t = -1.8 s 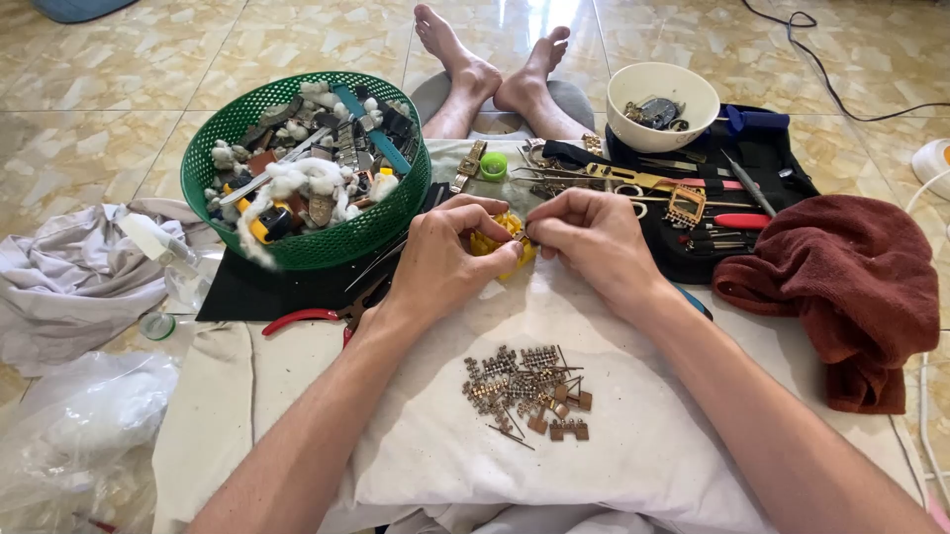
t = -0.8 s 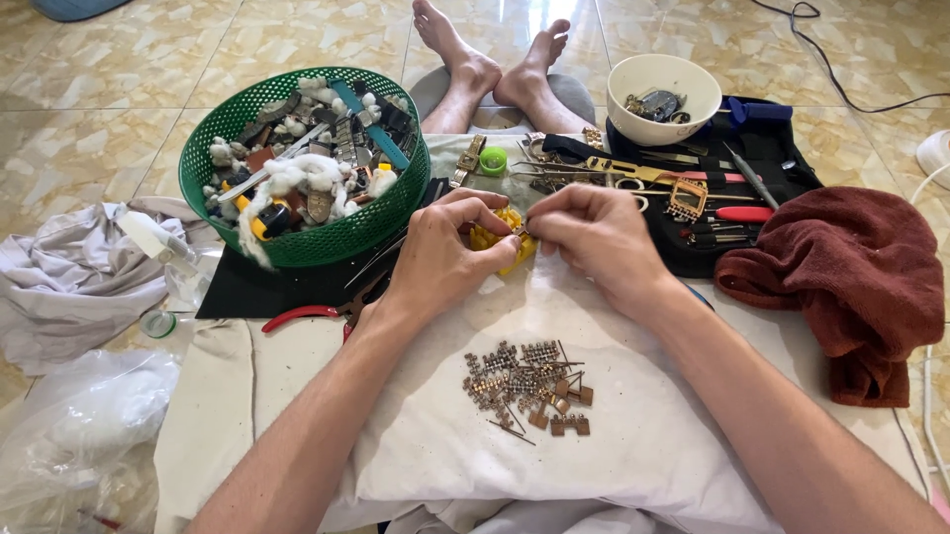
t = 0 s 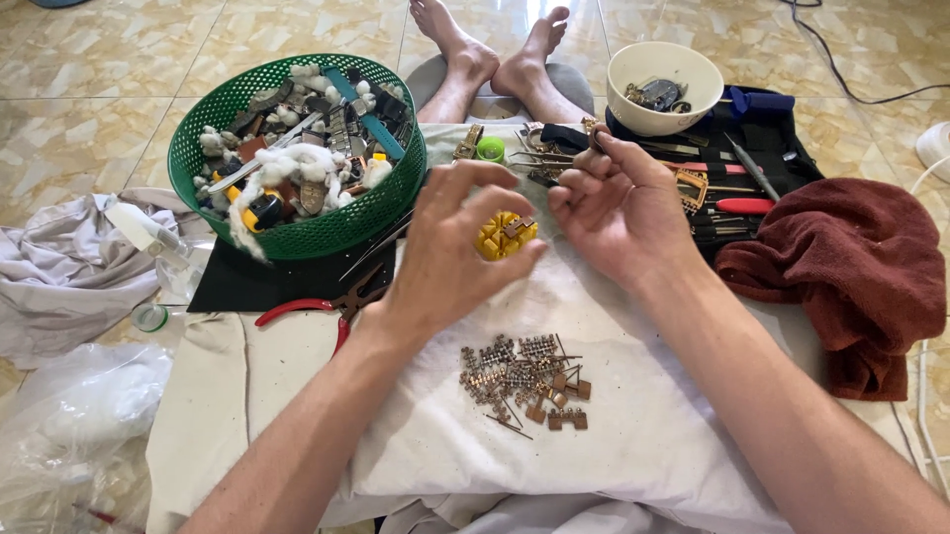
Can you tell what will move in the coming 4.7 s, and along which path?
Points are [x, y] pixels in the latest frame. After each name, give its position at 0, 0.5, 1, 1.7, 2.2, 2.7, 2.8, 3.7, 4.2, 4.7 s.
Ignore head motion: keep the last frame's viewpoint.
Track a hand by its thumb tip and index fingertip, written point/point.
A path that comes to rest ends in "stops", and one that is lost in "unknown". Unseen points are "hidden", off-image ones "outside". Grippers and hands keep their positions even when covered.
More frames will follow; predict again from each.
small dark abrasive pad: [595, 138] [544, 145] [535, 145] [529, 146] [526, 149] [523, 152] [524, 154] [540, 218] [533, 220] [532, 223]
left hand: [539, 244]/[531, 213] [570, 293]/[567, 242] [574, 268]/[569, 228] [573, 260]/[569, 229] [574, 257]/[571, 234] [545, 236]/[546, 231] [544, 229]/[549, 231] [518, 243]/[500, 226] [518, 238]/[510, 230] [518, 238]/[508, 227]
right hand: [609, 136]/[608, 131] [557, 140]/[556, 168] [544, 141]/[542, 162] [537, 142]/[534, 152] [536, 146]/[532, 140] [534, 147]/[532, 166] [533, 147]/[534, 168] [546, 212]/[544, 198] [541, 217]/[537, 202] [542, 222]/[535, 207]

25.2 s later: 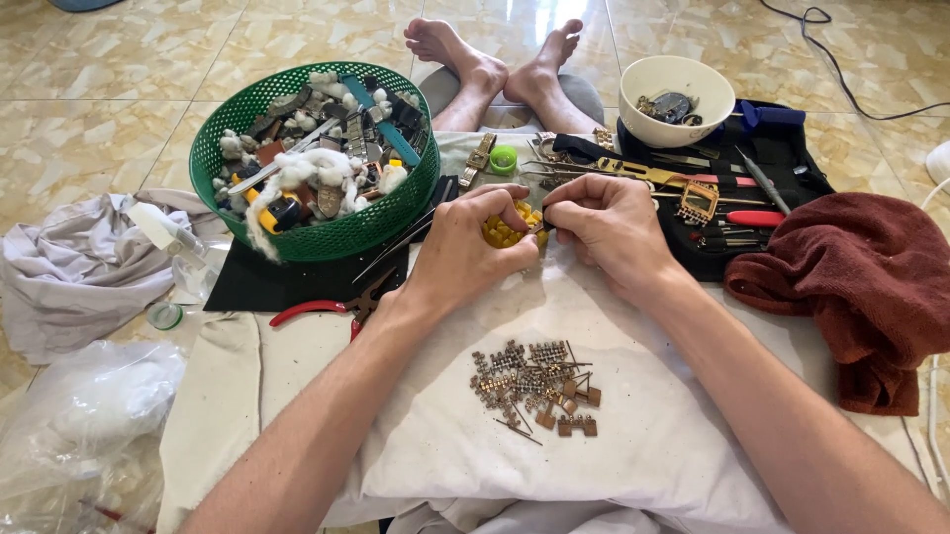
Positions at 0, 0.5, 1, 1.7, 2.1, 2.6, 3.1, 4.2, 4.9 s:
right hand: [555, 214]/[545, 195] [558, 215]/[546, 198] [549, 218]/[537, 202] [551, 231]/[540, 215] [558, 226]/[545, 210] [558, 222]/[544, 206] [558, 223]/[542, 205] [562, 223]/[554, 213] [569, 226]/[565, 214]

